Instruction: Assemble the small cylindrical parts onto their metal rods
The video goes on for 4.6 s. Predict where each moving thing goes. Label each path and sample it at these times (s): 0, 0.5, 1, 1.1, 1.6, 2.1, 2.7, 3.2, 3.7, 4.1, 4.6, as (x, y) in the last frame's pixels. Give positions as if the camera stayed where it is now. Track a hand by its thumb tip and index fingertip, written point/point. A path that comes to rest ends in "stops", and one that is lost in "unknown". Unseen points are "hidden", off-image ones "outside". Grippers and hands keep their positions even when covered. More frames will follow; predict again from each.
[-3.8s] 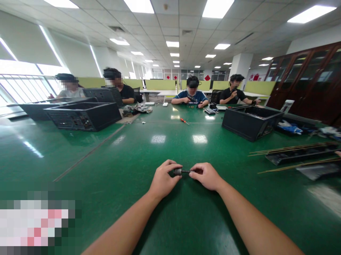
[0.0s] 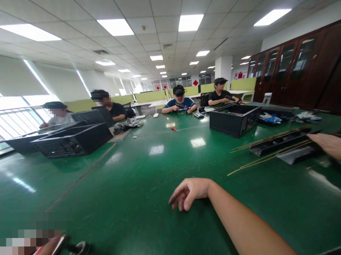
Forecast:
dark cylindrical rotor with metal rod: (80, 249) (80, 249) (114, 231) (135, 217) (165, 187) (162, 189) stops
right hand: (188, 214)/(170, 205) (185, 211)/(169, 201) (179, 206)/(169, 197) (174, 192)/(171, 188) (177, 191)/(174, 178) (177, 190)/(175, 187) (177, 189)/(176, 187) (178, 189)/(176, 188) (178, 189)/(177, 187) stops

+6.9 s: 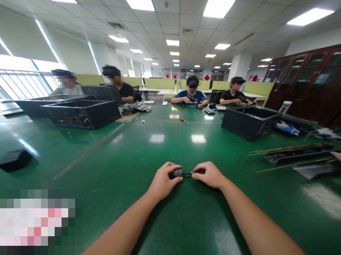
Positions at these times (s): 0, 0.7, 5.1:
dark cylindrical rotor with metal rod: (178, 172) (178, 172) (108, 222)
left hand: (181, 178)/(183, 169) (181, 178)/(183, 168) (126, 230)/(125, 211)
right hand: (193, 176)/(192, 175) (194, 176)/(193, 175) (190, 201)/(176, 193)

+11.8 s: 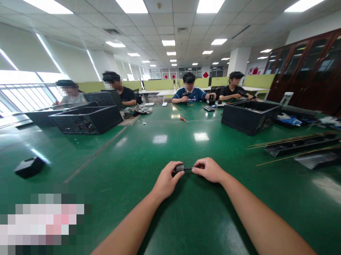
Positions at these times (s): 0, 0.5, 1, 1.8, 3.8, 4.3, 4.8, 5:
dark cylindrical rotor with metal rod: (180, 168) (179, 168) (178, 166) (173, 164) (103, 217) (103, 217) (133, 197) (174, 179)
left hand: (183, 172)/(184, 165) (182, 172)/(183, 165) (181, 170)/(182, 163) (176, 163)/(177, 161) unknown
right hand: (192, 171)/(193, 172) (192, 171)/(193, 171) (194, 170)/(194, 171) (192, 172)/(194, 172) (188, 190)/(180, 186) (187, 193)/(179, 186) (185, 188)/(178, 182) (187, 170)/(184, 164)

